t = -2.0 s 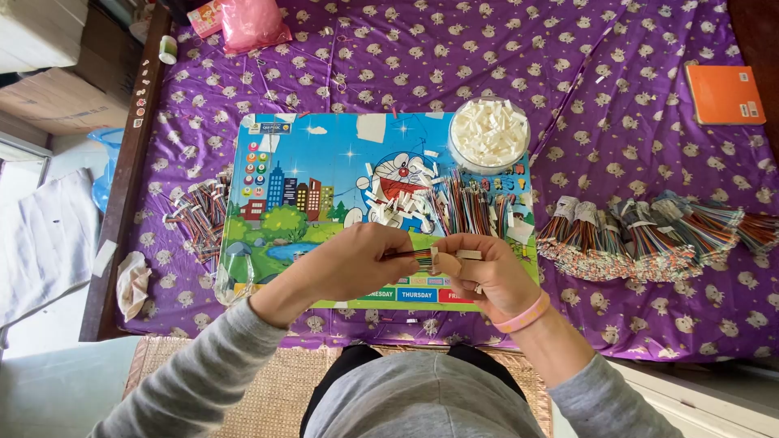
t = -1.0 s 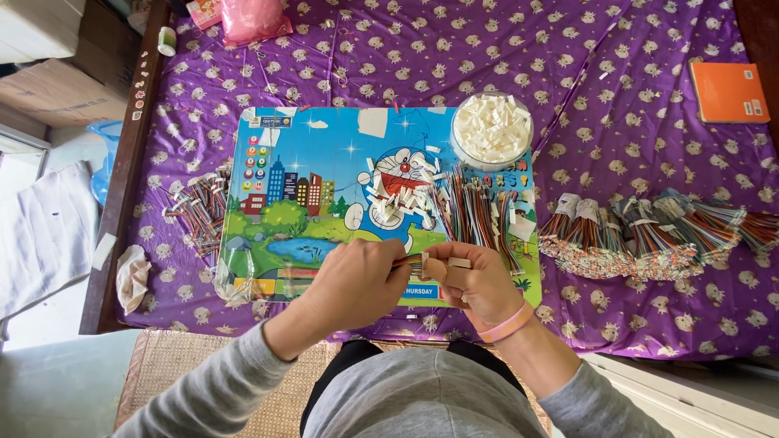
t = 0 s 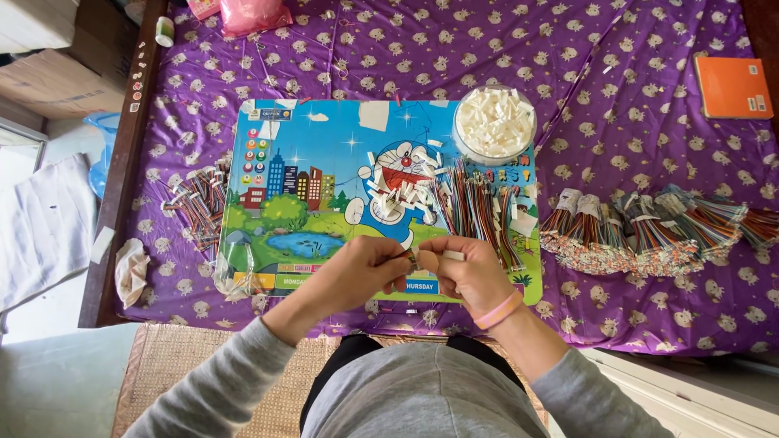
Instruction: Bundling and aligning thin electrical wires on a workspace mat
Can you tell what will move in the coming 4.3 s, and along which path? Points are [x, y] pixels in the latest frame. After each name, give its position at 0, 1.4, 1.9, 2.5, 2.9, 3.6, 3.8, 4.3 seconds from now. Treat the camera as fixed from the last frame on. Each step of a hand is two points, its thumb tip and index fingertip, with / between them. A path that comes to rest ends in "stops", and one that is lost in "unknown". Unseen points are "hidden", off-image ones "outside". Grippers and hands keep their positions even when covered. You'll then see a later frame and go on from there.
multicolored wire bundle: [371, 265] [315, 221] stops
multicolored wire bundle: hidden [465, 225] [448, 213] [453, 197] [438, 219] [430, 269] [420, 273] [418, 271]
left hand: [407, 265]/[410, 281] [470, 250]/[449, 249] [434, 227]/[445, 241] [465, 242]/[469, 257] [450, 209]/[460, 216] [478, 228]/[475, 239] [469, 235]/[465, 247] [458, 231]/[462, 241]
right hand: [423, 260]/[418, 253] [481, 260]/[479, 267] [456, 244]/[451, 252] [455, 256]/[449, 263] [447, 266]/[446, 275] [469, 208]/[457, 215] [470, 200]/[450, 223] [467, 204]/[448, 224]

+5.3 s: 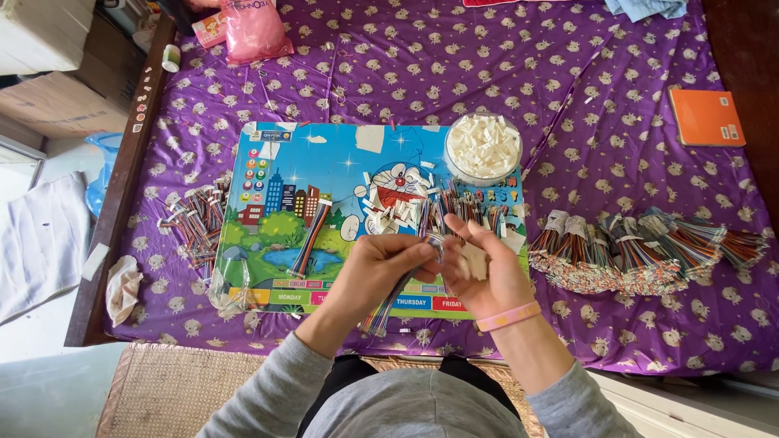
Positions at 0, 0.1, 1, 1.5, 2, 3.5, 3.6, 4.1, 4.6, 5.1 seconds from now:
multicolored wire bundle: [399, 287] [395, 285] [386, 288] [375, 286] [364, 286] [364, 296] [362, 296] [365, 297] [363, 290] [365, 289]
left hand: [435, 251]/[440, 259] [429, 248]/[435, 258] [421, 257]/[426, 267] [413, 255]/[420, 264] [411, 275]/[411, 284] [419, 287]/[420, 294] [418, 288]/[419, 295] [418, 287]/[421, 298] [419, 280]/[422, 288] [423, 279]/[429, 289]
right hand: [465, 228]/[442, 224] [468, 239]/[448, 228] [431, 260]/[422, 255] [434, 259]/[425, 246] [441, 258]/[426, 252] [446, 278]/[435, 272] [447, 278]/[437, 270] [438, 280]/[435, 275] [436, 280]/[432, 277] [440, 272]/[436, 269]

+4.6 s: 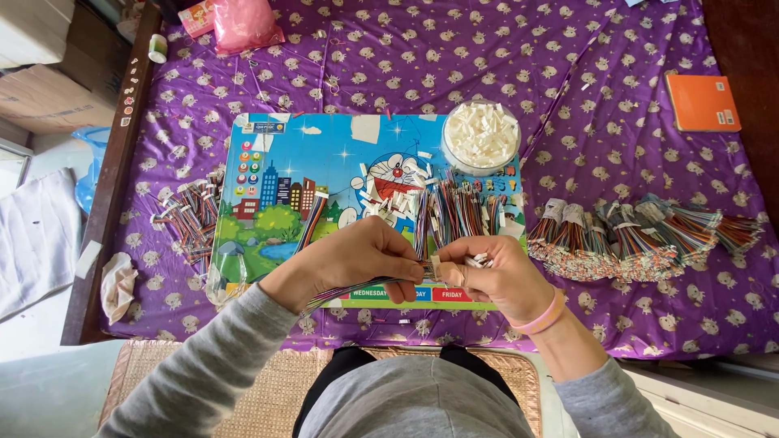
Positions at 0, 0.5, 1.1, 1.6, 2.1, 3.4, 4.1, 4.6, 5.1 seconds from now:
multicolored wire bundle: [366, 283] [368, 282] [370, 281] [371, 286] [378, 282] [376, 281] [370, 280] [369, 270] [380, 256]
left hand: [423, 273]/[426, 280] [427, 271]/[434, 281] [426, 268]/[433, 276] [426, 271]/[433, 281] [416, 246]/[427, 253] [414, 269]/[416, 291] [414, 275]/[400, 292] [416, 263]/[404, 282] [426, 276]/[432, 266]
right hand: [440, 272]/[436, 268] [444, 264]/[440, 260] [441, 265]/[437, 260] [438, 273]/[435, 267] [445, 260]/[439, 255] [441, 266]/[436, 261] [435, 269]/[430, 262] [435, 264]/[432, 257] [448, 241]/[436, 237]

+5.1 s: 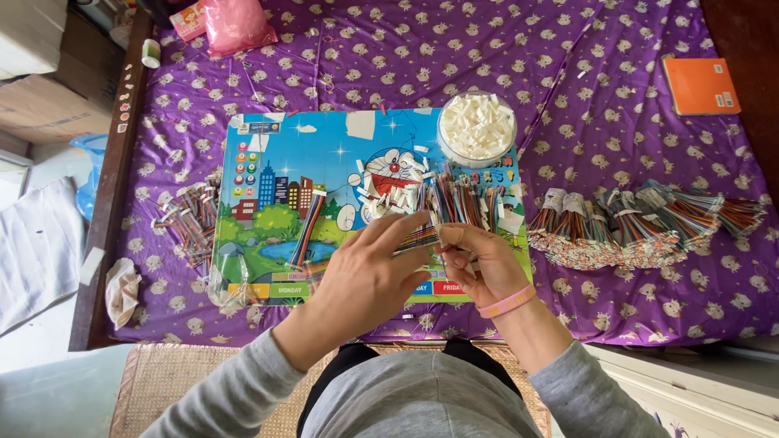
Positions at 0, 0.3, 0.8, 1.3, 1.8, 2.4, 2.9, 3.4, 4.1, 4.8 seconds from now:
multicolored wire bundle: [375, 251] [370, 248] [371, 245] [329, 238] [319, 225] stops
multicolored wire bundle: hidden hidden hidden hidden [472, 225] [466, 221] [437, 194] [419, 215] [424, 212] [421, 259]
left hand: [422, 269]/[427, 258] [414, 255]/[415, 261] [415, 249]/[413, 255] [381, 228]/[382, 236] [379, 232]/[375, 235] [429, 260]/[432, 263] [441, 228]/[442, 236] [439, 226]/[450, 231] [446, 237]/[451, 250] [448, 222]/[452, 228]
right hand: [445, 234]/[433, 230] [450, 233]/[439, 231] [448, 232]/[436, 229] [462, 214]/[452, 222] [473, 267]/[487, 262] [485, 247]/[483, 261] [450, 247]/[442, 264] [433, 271]/[436, 290] [442, 273]/[444, 292] [453, 197]/[436, 202]

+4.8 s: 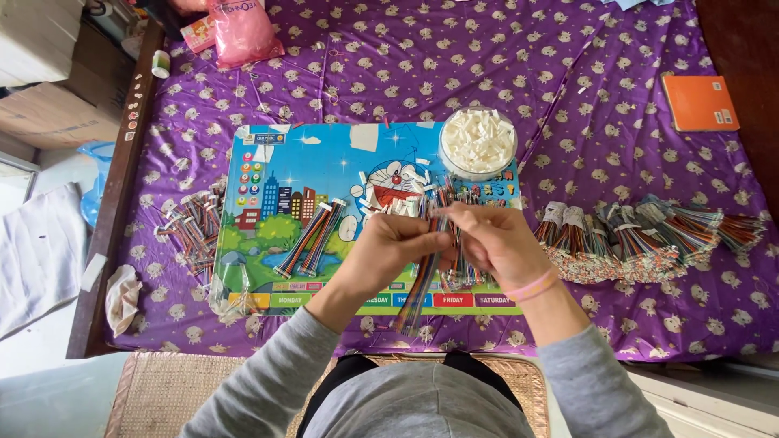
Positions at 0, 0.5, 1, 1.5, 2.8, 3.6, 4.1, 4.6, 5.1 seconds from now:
multicolored wire bundle: [422, 274] [415, 276] [415, 280] [404, 291] [389, 287] [375, 288] stops
left hand: [449, 238]/[453, 244] [457, 245]/[450, 259] [448, 248]/[447, 257] [445, 251]/[450, 258] [437, 272]/[443, 272] [427, 285]/[429, 284] [425, 285]/[427, 286] [426, 280]/[426, 290] [419, 276]/[418, 295]
right hand: [454, 213]/[438, 218] [432, 212]/[432, 232] [440, 213]/[434, 227] [442, 221]/[436, 233] [450, 264]/[434, 250] [455, 275]/[439, 256] [450, 274]/[437, 257] [438, 274]/[436, 263] [434, 272]/[434, 265]

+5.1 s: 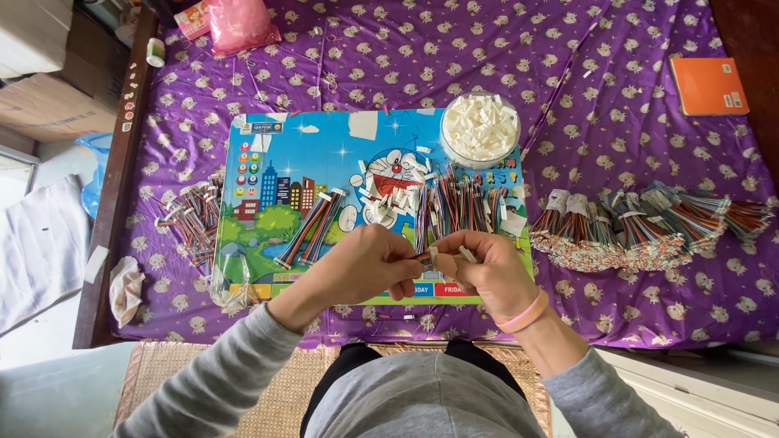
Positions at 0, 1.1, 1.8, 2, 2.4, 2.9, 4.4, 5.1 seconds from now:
multicolored wire bundle: [371, 277] [377, 285] [379, 268] [319, 228] [314, 222] stops
multicolored wire bundle: hidden hidden hidden hidden [468, 225] [463, 229] [427, 197] [429, 275]
left hand: [418, 267]/[417, 286] [419, 246]/[420, 261] [422, 253]/[416, 273] [368, 223]/[370, 225] [387, 231]/[387, 220] [424, 261]/[427, 263] [447, 213]/[453, 222] [466, 230]/[464, 241]
right hand: [434, 262]/[434, 254] [444, 259]/[439, 251] [437, 260]/[436, 255] [479, 231]/[479, 242] [476, 266]/[476, 268] [463, 267]/[472, 277] [441, 258]/[439, 266] [459, 209]/[447, 211]

